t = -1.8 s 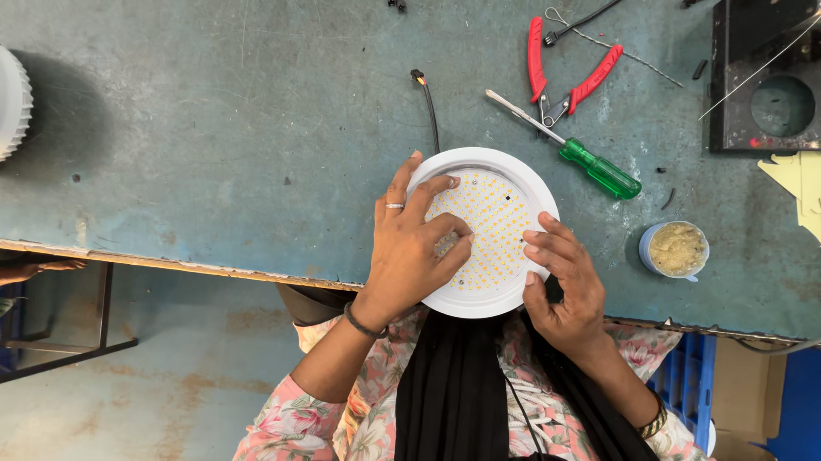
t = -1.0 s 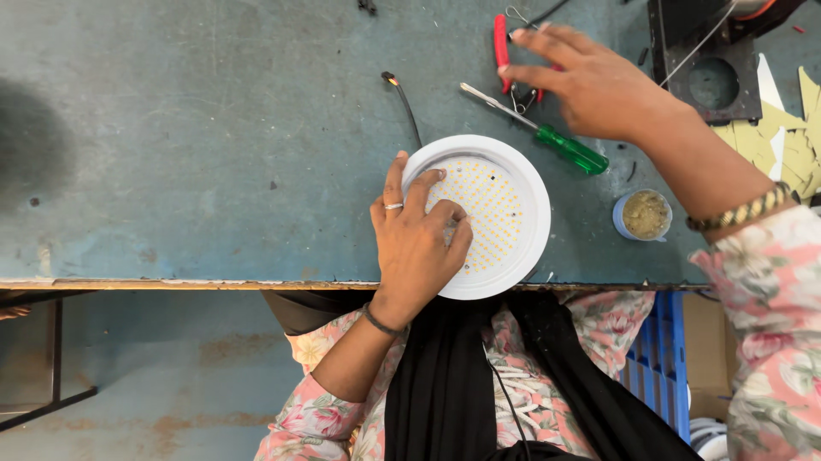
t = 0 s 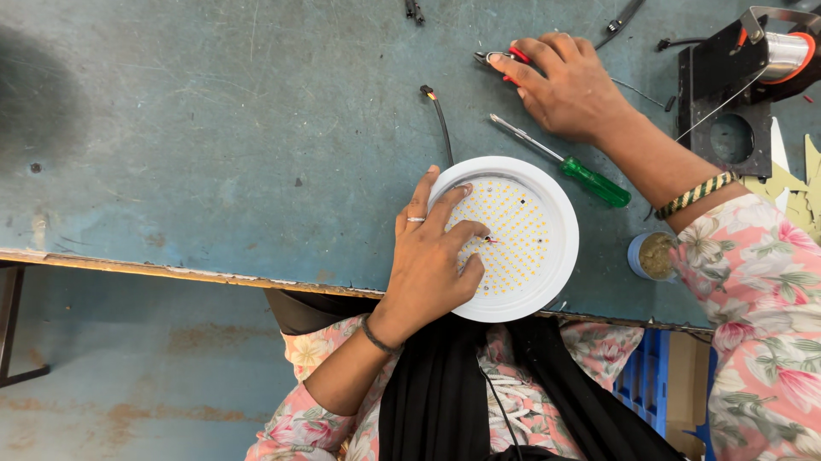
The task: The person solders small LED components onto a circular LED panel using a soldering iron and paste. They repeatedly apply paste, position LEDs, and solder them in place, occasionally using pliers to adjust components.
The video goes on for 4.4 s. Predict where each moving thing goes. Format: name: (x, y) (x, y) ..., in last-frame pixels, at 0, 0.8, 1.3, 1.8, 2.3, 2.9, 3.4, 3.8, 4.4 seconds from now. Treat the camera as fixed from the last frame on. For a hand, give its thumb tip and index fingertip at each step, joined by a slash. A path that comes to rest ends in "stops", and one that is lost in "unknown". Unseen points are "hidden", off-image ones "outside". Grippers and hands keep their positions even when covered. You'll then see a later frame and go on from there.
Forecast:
red-handled cutting pliers: (516, 64) (559, 276) (555, 268) (554, 266) (554, 266) (554, 266) (554, 267) (587, 181) (571, 77)
left hand: (474, 258)/(483, 235) (488, 240)/(480, 237) stops
right hand: (519, 90)/(494, 57) (540, 273)/(509, 270) (536, 266)/(533, 279) (540, 266)/(537, 279) (540, 266)/(532, 275) (541, 272)/(538, 280) (542, 273)/(543, 284) (577, 195)/(561, 178) (585, 108)/(594, 37)

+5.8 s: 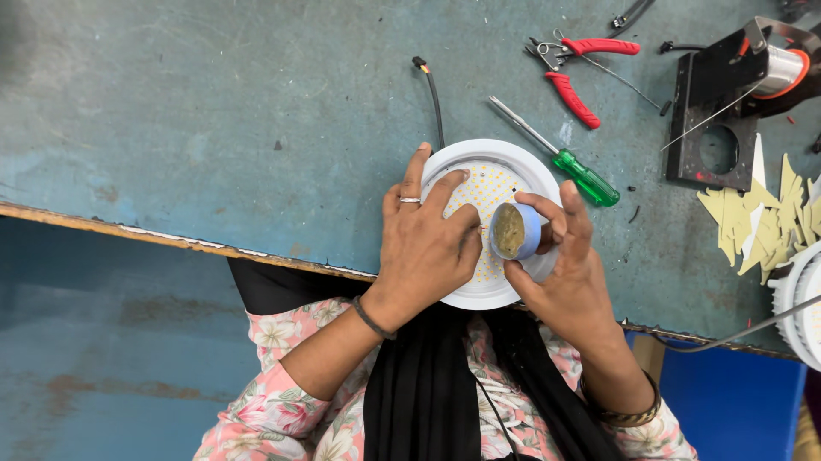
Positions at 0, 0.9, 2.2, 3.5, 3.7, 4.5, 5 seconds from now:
small blue cup of solder paste: (516, 230) (508, 233) (646, 233) stops
blue-handled soldering iron: hidden hidden hidden (641, 294) (630, 291) (659, 277) (639, 280)
right hand: (506, 261)/(573, 182) (502, 262)/(567, 186) (625, 251)/(738, 209) (612, 275)/(617, 272) (598, 273)/(604, 270) (632, 259)/(638, 262) (626, 257)/(622, 251)

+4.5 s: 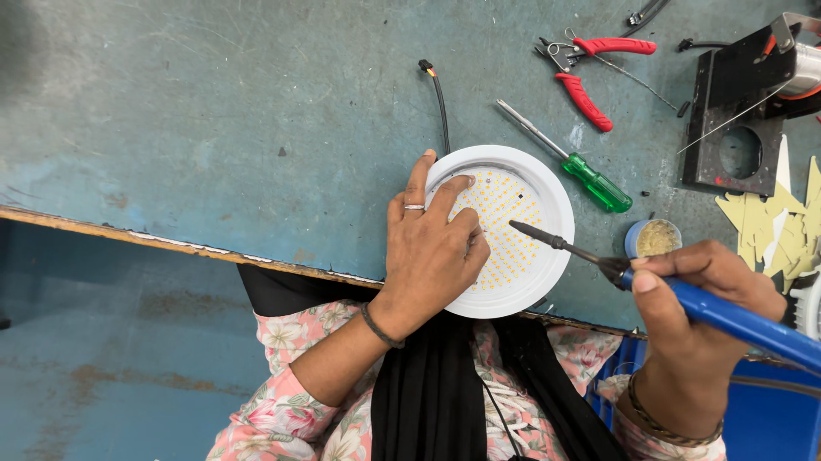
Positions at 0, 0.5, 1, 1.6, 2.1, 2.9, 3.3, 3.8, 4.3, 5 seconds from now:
blue-handled soldering iron: (670, 292) (649, 293) (634, 277) (634, 275) (632, 255) (576, 222) stops
left hand: (474, 233)/(466, 229) (471, 234)/(465, 231) (473, 232)/(467, 228) (471, 232)/(465, 229) (474, 235)/(474, 219) (471, 261)/(467, 243) (468, 249)/(471, 242) (464, 248)/(467, 241) (462, 258)/(463, 253) (477, 274)/(489, 258)
right hand: (642, 272)/(649, 274) (635, 269)/(632, 262) (590, 255)/(600, 252) (594, 250)/(602, 250) (602, 274)/(621, 237) (546, 258)/(570, 218) (544, 258)/(569, 221) (544, 256)/(566, 227) stops

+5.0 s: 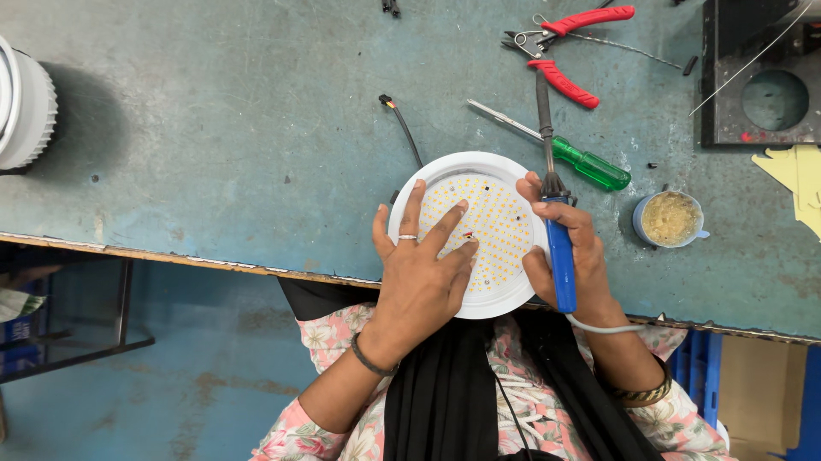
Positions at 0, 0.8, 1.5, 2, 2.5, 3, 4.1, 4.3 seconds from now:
red-handled cutting pliers: (564, 51) (564, 51) (564, 51) (564, 51) (628, 43) (562, 269) (556, 269) (554, 267)
blue-handled soldering iron: (555, 205) (578, 213) outside hidden hidden hidden hidden hidden
left hand: (465, 268)/(476, 251) (462, 249)/(470, 244) (475, 243)/(476, 240) stops
right hand: (532, 243)/(541, 213) (550, 242)/(567, 208) outside (557, 106)/(558, 1) (633, 95)/(601, 32) (555, 277)/(542, 282) (548, 278)/(538, 282) (546, 280)/(540, 281)

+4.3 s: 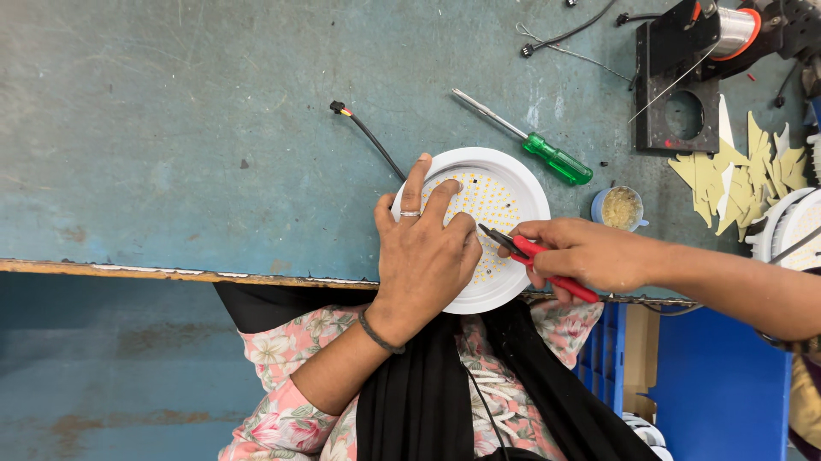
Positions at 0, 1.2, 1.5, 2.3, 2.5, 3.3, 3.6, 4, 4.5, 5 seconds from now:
red-handled cutting pliers: (536, 256) (561, 71) stops
blue-handled soldering iron: hidden hidden hidden hidden hidden outside (767, 188) (675, 289) (619, 266) (615, 262)
left hand: (470, 237)/(462, 231) (467, 238)/(460, 237) (460, 240)/(459, 240) (455, 246)/(453, 244) (457, 246)/(454, 244) (455, 247)/(455, 243) (459, 247)/(456, 242) (459, 244)/(454, 242) stops
right hand: (533, 268)/(522, 269) (645, 223)/(687, 181) (642, 233)/(682, 197) (632, 235)/(670, 200) (636, 233)/(675, 199) outside outside/(816, 101) (684, 280)/(710, 267) (579, 251)/(585, 245) (574, 248)/(577, 240)

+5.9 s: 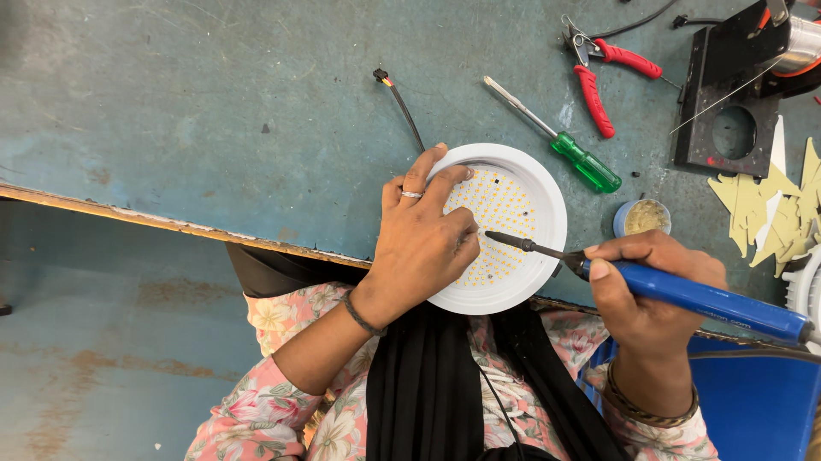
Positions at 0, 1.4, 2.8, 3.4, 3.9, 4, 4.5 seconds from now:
blue-handled soldering iron: (638, 278) (662, 273) (622, 196) (577, 205) (586, 225) (584, 225) (584, 218)
right hand: (596, 261)/(601, 253) (664, 282)/(676, 257) (536, 220)/(605, 201) (538, 243)/(561, 220) (523, 263)/(572, 237) (524, 261)/(571, 237) (524, 256)/(572, 233)

